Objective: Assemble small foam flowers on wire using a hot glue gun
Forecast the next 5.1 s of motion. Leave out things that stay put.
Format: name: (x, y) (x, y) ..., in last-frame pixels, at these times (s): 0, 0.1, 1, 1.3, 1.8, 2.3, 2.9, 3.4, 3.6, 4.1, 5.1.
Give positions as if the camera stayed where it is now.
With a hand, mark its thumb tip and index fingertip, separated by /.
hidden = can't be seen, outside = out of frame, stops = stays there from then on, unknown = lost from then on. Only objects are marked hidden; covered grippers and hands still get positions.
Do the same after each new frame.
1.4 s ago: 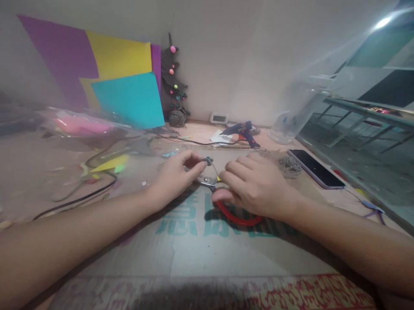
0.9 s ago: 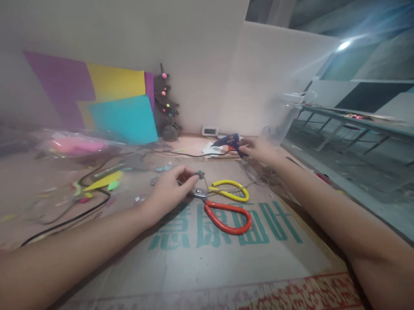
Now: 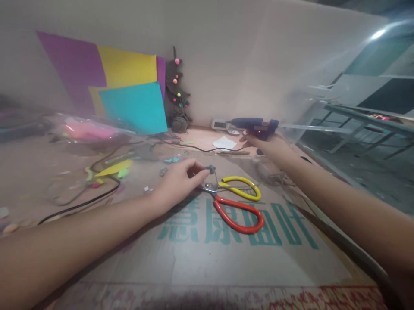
blue hot glue gun: (256, 126) (256, 140) (250, 178) stops
right hand: (246, 136)/(243, 137) (244, 150)/(246, 158) (233, 183)/(239, 182) (233, 184)/(242, 184) (234, 183)/(243, 184) stops

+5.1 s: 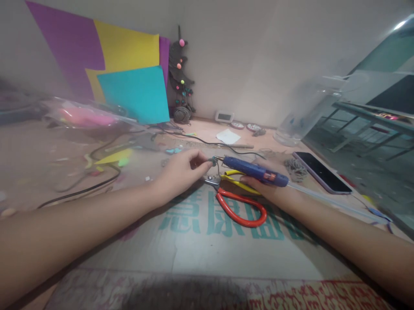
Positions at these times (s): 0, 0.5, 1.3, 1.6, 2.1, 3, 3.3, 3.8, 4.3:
blue hot glue gun: (256, 171) (256, 171) (259, 166) (286, 136) (251, 122) (246, 128) stops
small teal foam flower with twine stem: (214, 161) (214, 160) (211, 156) (212, 158) (214, 161) (211, 152) (211, 153) (215, 163) (217, 164)
left hand: (212, 163)/(207, 168) (211, 162)/(206, 167) (209, 158)/(204, 162) (211, 161)/(205, 165) (212, 162)/(206, 167) (208, 155)/(204, 159) (208, 155)/(204, 160) (213, 165)/(209, 170) (215, 167)/(215, 169)
right hand: (238, 175)/(251, 178) (237, 176)/(250, 179) (242, 170)/(251, 172) (268, 141)/(260, 148) (248, 132)/(248, 131) (236, 144)/(237, 135) (219, 160)/(219, 155) (221, 162)/(220, 164) (220, 159)/(222, 161)

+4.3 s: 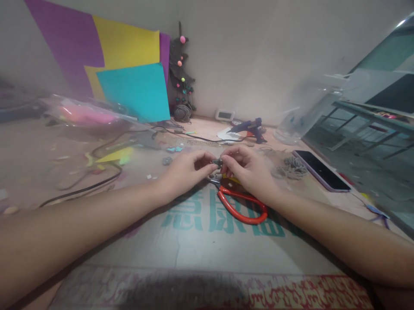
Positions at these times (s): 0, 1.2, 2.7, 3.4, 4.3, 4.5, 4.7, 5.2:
right hand: (221, 157)/(223, 159) (220, 159)/(222, 161) (221, 165)/(218, 167) (220, 166)/(220, 164) (223, 165)/(219, 159) (225, 164)/(223, 163) (222, 165)/(222, 161) (220, 168)/(222, 168)

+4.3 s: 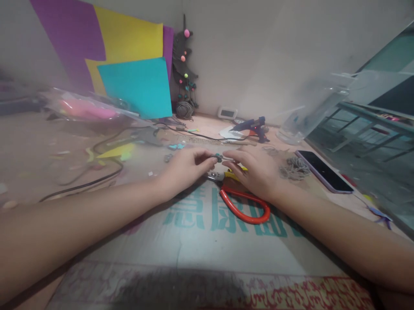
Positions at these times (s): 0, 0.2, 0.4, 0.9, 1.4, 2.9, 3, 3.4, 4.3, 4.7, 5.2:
right hand: (226, 164)/(222, 157) (228, 162)/(226, 162) (225, 164)/(225, 160) (223, 166)/(225, 167) (225, 160)/(222, 165) (223, 160)/(220, 157) (223, 160)/(220, 157) (221, 159)/(224, 162) stops

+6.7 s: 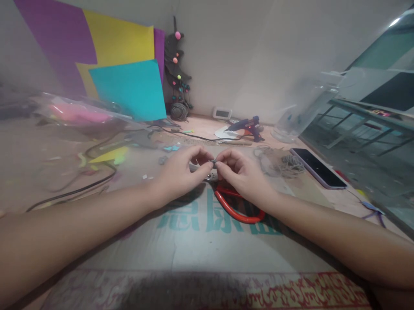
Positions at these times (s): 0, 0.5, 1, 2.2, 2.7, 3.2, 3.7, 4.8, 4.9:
right hand: (215, 164)/(217, 164) (215, 167)/(215, 168) (217, 160)/(218, 162) (216, 161)/(218, 163) (214, 164)/(218, 169) (209, 171)/(214, 179) (219, 161)/(216, 162) (214, 167)/(215, 170) (214, 166)/(215, 170)

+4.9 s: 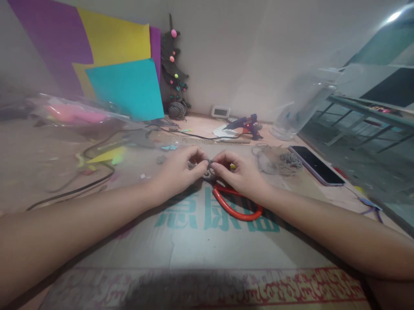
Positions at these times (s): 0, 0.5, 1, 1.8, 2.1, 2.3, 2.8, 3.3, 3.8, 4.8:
left hand: (207, 163)/(205, 167) (207, 161)/(207, 162) (207, 163)/(206, 166) (211, 165)/(209, 167) (208, 163)/(207, 167) (209, 163)/(207, 167) (205, 148)/(207, 149) (199, 143)/(196, 160) (202, 148)/(198, 160) (210, 160)/(208, 162)
right hand: (212, 165)/(212, 168) (214, 162)/(215, 166) (215, 163)/(212, 165) (214, 165)/(214, 168) (214, 163)/(212, 167) (214, 164)/(213, 167) (219, 155)/(220, 158) (219, 154)/(221, 156) (218, 155)/(220, 157) (217, 158)/(217, 160)

